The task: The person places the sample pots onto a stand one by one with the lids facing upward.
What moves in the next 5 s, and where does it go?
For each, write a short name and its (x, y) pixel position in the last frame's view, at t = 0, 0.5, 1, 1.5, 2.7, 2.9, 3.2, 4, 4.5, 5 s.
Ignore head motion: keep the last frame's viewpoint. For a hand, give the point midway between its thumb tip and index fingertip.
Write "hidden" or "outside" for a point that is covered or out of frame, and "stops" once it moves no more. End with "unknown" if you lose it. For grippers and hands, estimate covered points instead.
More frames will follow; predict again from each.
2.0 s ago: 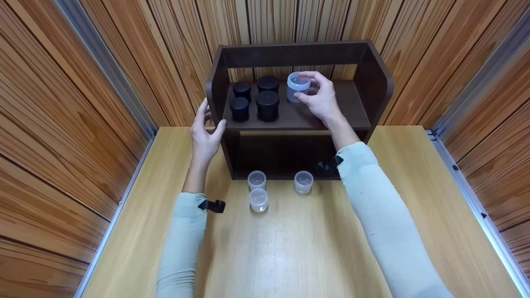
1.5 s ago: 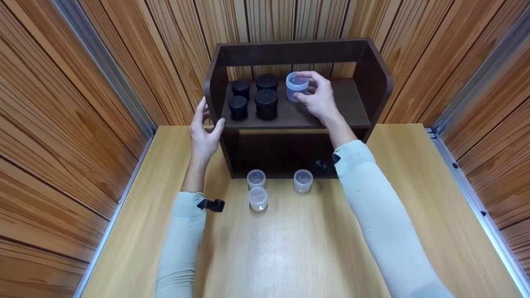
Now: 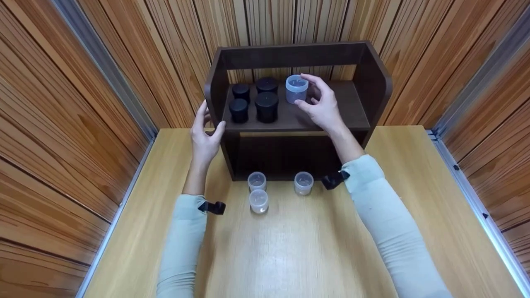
right hand: (303, 90) (309, 97) (312, 109) (316, 131) (329, 172) (328, 176) (324, 181) (313, 184) (307, 184) (303, 185)

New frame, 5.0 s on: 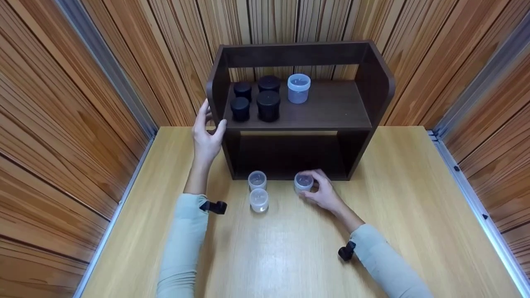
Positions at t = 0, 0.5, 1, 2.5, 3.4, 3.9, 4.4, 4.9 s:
clear plastic sample pot: (304, 183) (303, 184) (304, 183) (307, 179) (309, 156) (309, 129) (308, 110) (304, 106)
right hand: (304, 184) (303, 185) (304, 184) (306, 182) (309, 159) (309, 129) (307, 109) (304, 105)

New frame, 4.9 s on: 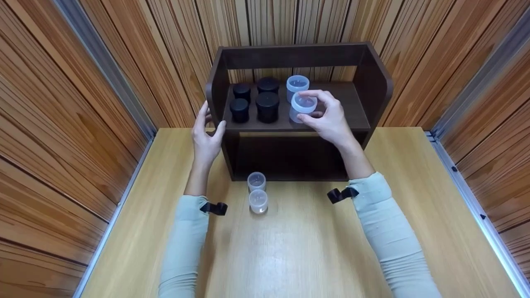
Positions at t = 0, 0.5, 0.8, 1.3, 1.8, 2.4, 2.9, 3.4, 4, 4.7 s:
right hand: (303, 106) (300, 106) (301, 106) (302, 106) (304, 106) (311, 112) (319, 123) (324, 144) (316, 169) (294, 193)

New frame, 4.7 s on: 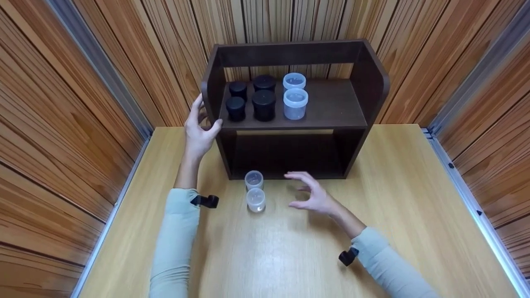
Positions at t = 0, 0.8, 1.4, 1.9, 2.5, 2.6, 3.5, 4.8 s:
clear plastic sample pot: (256, 200) (256, 200) (256, 200) (256, 200) (255, 202) (255, 202) (273, 198) (316, 176)
right hand: (291, 191) (267, 202) (257, 204) (258, 204) (257, 205) (257, 205) (275, 201) (319, 180)

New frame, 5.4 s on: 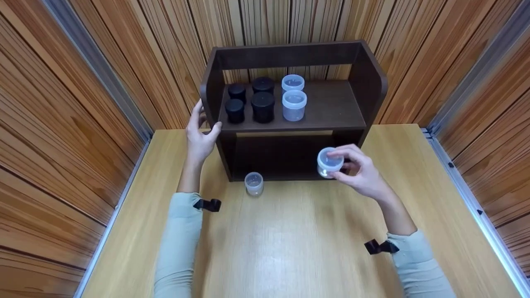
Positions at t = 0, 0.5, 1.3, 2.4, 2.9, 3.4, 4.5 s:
clear plastic sample pot: (330, 163) (336, 141) (336, 106) (330, 86) stops
right hand: (333, 167) (341, 145) (340, 107) (332, 84) (330, 85) (329, 86) (336, 88)

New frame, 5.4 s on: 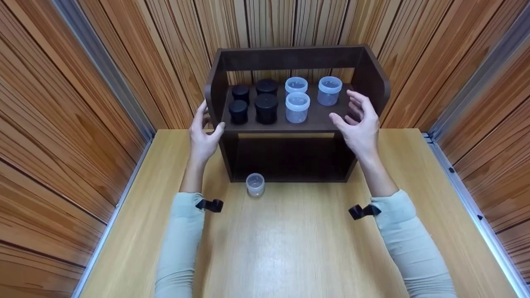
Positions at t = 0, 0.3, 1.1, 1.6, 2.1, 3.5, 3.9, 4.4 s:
right hand: (343, 103) (345, 111) (346, 139) (331, 157) (312, 171) (269, 184) (259, 186) (255, 189)

